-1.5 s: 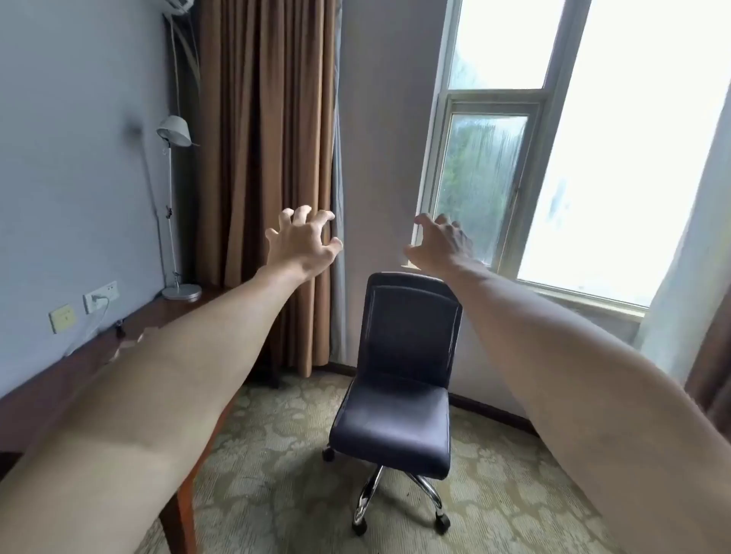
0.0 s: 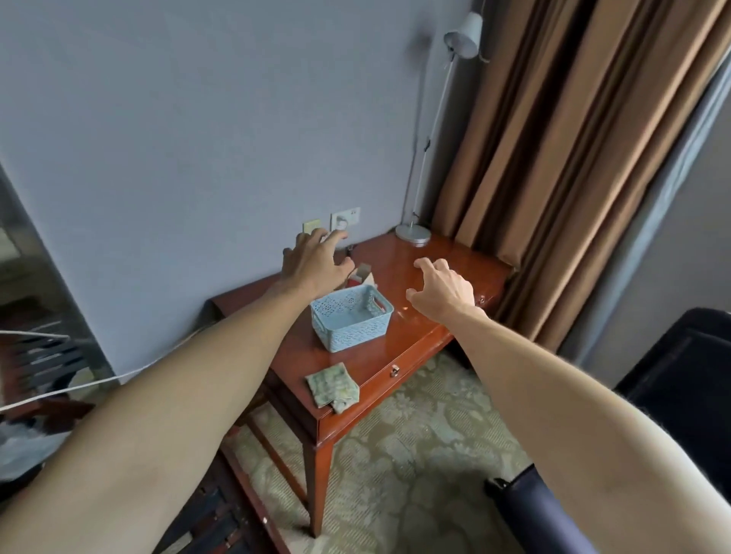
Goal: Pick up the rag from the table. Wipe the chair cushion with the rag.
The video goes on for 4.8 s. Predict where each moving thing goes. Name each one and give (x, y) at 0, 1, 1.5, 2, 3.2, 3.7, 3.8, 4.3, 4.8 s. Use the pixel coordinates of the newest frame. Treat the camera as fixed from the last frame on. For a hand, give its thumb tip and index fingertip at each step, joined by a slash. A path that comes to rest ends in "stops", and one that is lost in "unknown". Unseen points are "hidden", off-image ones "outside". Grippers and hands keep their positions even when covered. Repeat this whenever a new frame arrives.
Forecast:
green patterned rag: (333, 387) (333, 387) (333, 387) (333, 387) (342, 393) (399, 381) (423, 385) (561, 441) (649, 504)
left hand: (347, 256)/(343, 233) (317, 355)/(308, 339) (316, 382)/(312, 364) (322, 389)/(310, 367) (320, 383)/(326, 375) (379, 376)/(385, 367) (402, 377)/(411, 369) (539, 427)/(548, 425) (626, 478)/(636, 476)
right hand: (410, 288)/(417, 260) (346, 345)/(341, 324) (337, 385)/(332, 365) (338, 393)/(331, 375) (348, 371)/(350, 367) (412, 372)/(406, 363) (439, 378)/(433, 370) (597, 445)/(587, 438) (696, 520)/(692, 513)

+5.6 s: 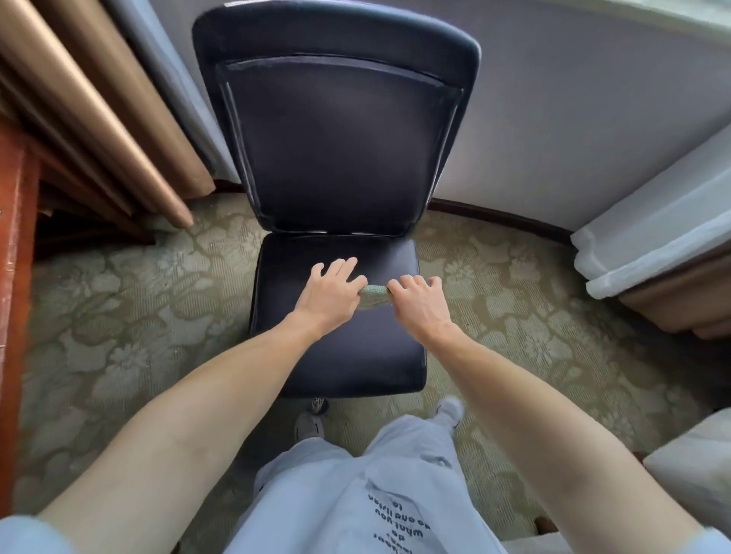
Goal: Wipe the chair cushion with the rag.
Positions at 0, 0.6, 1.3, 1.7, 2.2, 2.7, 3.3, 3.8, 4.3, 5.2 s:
green patterned rag: (373, 296) (448, 288) (423, 293) (397, 288) (390, 294) (395, 306) (394, 324) (416, 287) (414, 293) (412, 261)
black leather swivel chair: (339, 234) (339, 234) (339, 234) (339, 234) (339, 234) (339, 234) (339, 234) (348, 246) (338, 242) (323, 240)
left hand: (347, 297)/(350, 290) (436, 290)/(426, 285) (415, 298)/(406, 298) (389, 289)/(378, 285) (388, 300)/(371, 288) (386, 321)/(372, 306) (380, 328)/(368, 310) (402, 317)/(392, 298) (408, 302)/(392, 284) (407, 293)/(390, 276)
right hand: (405, 303)/(399, 299) (464, 281)/(456, 278) (429, 282)/(427, 279) (400, 275)/(399, 268) (395, 298)/(383, 284) (400, 314)/(390, 301) (399, 330)/(388, 317) (420, 295)/(416, 279) (418, 300)/(412, 288) (416, 267)/(411, 256)

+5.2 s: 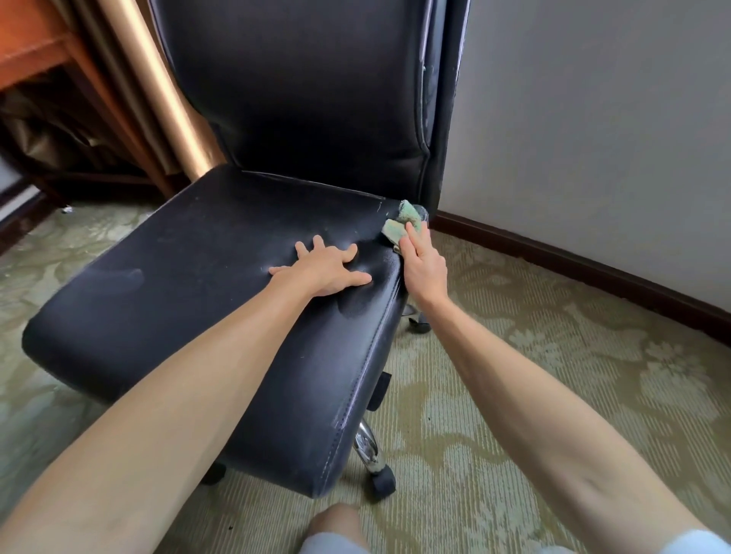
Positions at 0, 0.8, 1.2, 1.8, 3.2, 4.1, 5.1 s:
green patterned rag: (403, 225) (392, 231) (379, 280) (412, 244) (392, 250) (376, 314) (297, 356)
black leather swivel chair: (303, 200) (305, 199) (319, 207) (325, 215) (287, 208) (285, 221) (296, 239)
left hand: (371, 276)/(355, 243) (369, 276)/(354, 244) (358, 293)/(350, 257) (358, 305)/(348, 266) (381, 295)/(367, 260) (341, 323)/(346, 288) (238, 358)/(246, 317)
right hand: (406, 236)/(407, 222) (396, 244)/(396, 223) (382, 299)/(380, 269) (416, 257)/(418, 236) (397, 266)/(394, 249) (382, 335)/(378, 312) (302, 373)/(297, 342)

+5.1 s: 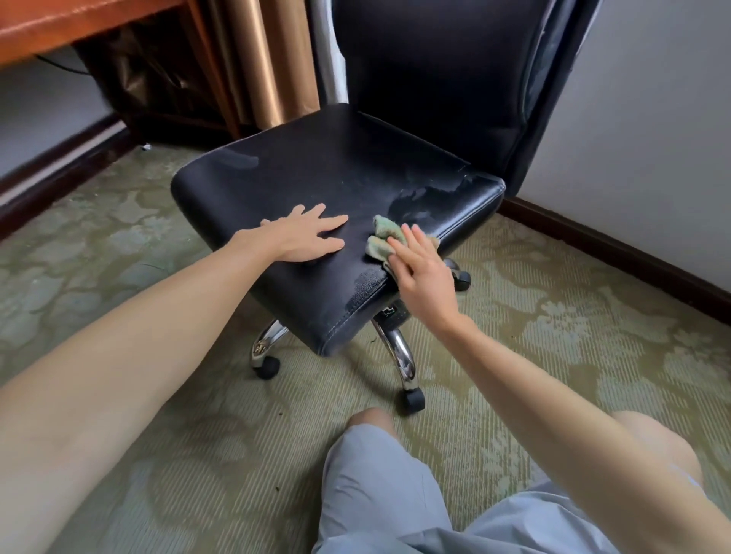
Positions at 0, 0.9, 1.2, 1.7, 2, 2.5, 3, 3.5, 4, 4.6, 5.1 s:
green patterned rag: (388, 241) (316, 290) (310, 303) (281, 323) (313, 315) (286, 327) (393, 258) (392, 258) (441, 228) (449, 219) (483, 183)
black leather swivel chair: (394, 154) (398, 162) (397, 164) (397, 164) (397, 164) (397, 164) (397, 164) (407, 154) (422, 149) (431, 145) (431, 145)
left hand: (339, 239)/(343, 214) (322, 253)/(328, 226) (330, 265)/(326, 227) (332, 267)/(328, 228) (333, 267)/(328, 228) (332, 268)/(328, 228) (331, 269)/(327, 228) (377, 208)/(378, 193) (407, 217)/(405, 193) (414, 215)/(409, 192) (422, 211)/(415, 188)
right hand: (393, 253)/(388, 232) (325, 309)/(316, 293) (325, 323)/(310, 303) (304, 347)/(277, 339) (343, 324)/(315, 316) (319, 342)/(290, 335) (404, 273)/(394, 256) (408, 276)/(394, 255) (456, 246)/(445, 224) (448, 242)/(450, 216) (489, 201)/(482, 185)

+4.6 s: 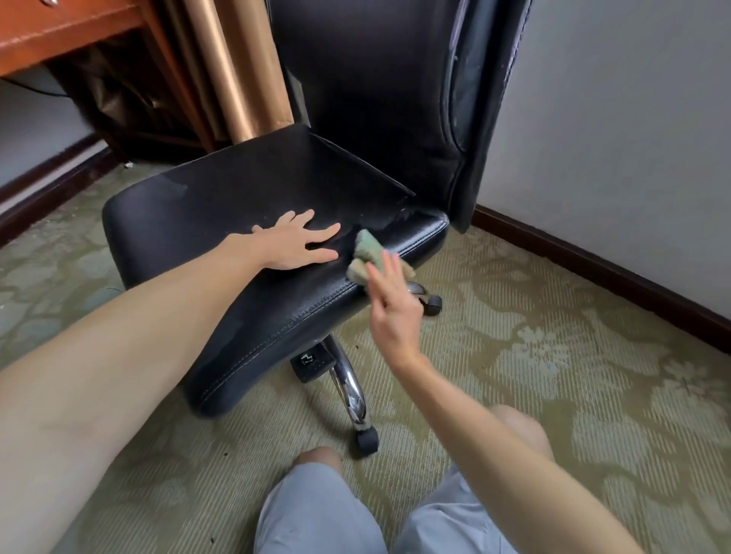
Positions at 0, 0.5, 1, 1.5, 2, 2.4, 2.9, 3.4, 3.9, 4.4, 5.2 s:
green patterned rag: (370, 259) (418, 213) (359, 273) (397, 214) (399, 190) (394, 169) (366, 154) (360, 152) (371, 136) (327, 140) (352, 137)
black leather swivel chair: (348, 183) (348, 183) (348, 183) (332, 170) (314, 153) (311, 153) (294, 143) (280, 139) stops
left hand: (336, 253)/(337, 225) (346, 248)/(344, 220) (348, 243)/(345, 216) (355, 237)/(348, 211) (350, 200)/(345, 175) (357, 193)/(348, 168) (353, 181)/(338, 161) (325, 178)/(324, 157) (323, 173)/(321, 150) stops
right hand: (369, 284)/(370, 256) (425, 234)/(418, 216) (374, 292)/(358, 277) (410, 226)/(399, 213) (413, 204)/(405, 194) (406, 177)/(399, 173) (375, 157)/(367, 150) (367, 157)/(362, 154) (375, 144)/(379, 147) (337, 145)/(330, 142) (359, 146)/(355, 141)

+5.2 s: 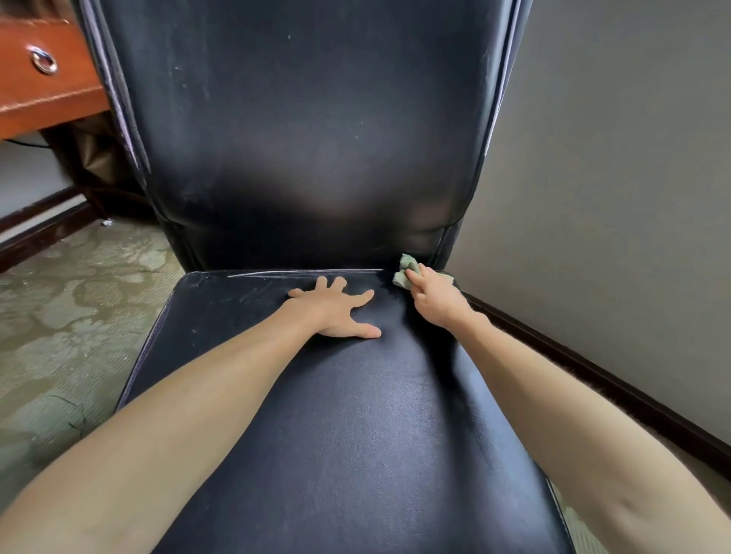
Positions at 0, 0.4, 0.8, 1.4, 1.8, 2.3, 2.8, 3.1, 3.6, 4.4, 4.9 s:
green patterned rag: (408, 273) (402, 273) (387, 269) (346, 270) (390, 269) (384, 269) (354, 270) (331, 272) (298, 273) (325, 272) (228, 279)
left hand: (380, 330)/(370, 289) (378, 330)/(370, 290) (322, 339)/(311, 289) (323, 340)/(314, 290) (324, 341)/(317, 291) (325, 342)/(315, 290) (322, 341)/(313, 290) (318, 341)/(307, 291) (290, 340)/(277, 294) (264, 349)/(262, 299) (264, 350)/(260, 304)
right hand: (418, 287)/(409, 274) (410, 284)/(402, 271) (385, 278)/(386, 267) (356, 279)/(347, 269) (394, 279)/(392, 269) (386, 278)/(386, 268) (350, 275)/(354, 268) (331, 277)/(330, 269) (300, 278)/(297, 271) (339, 279)/(326, 269) (258, 282)/(231, 278)

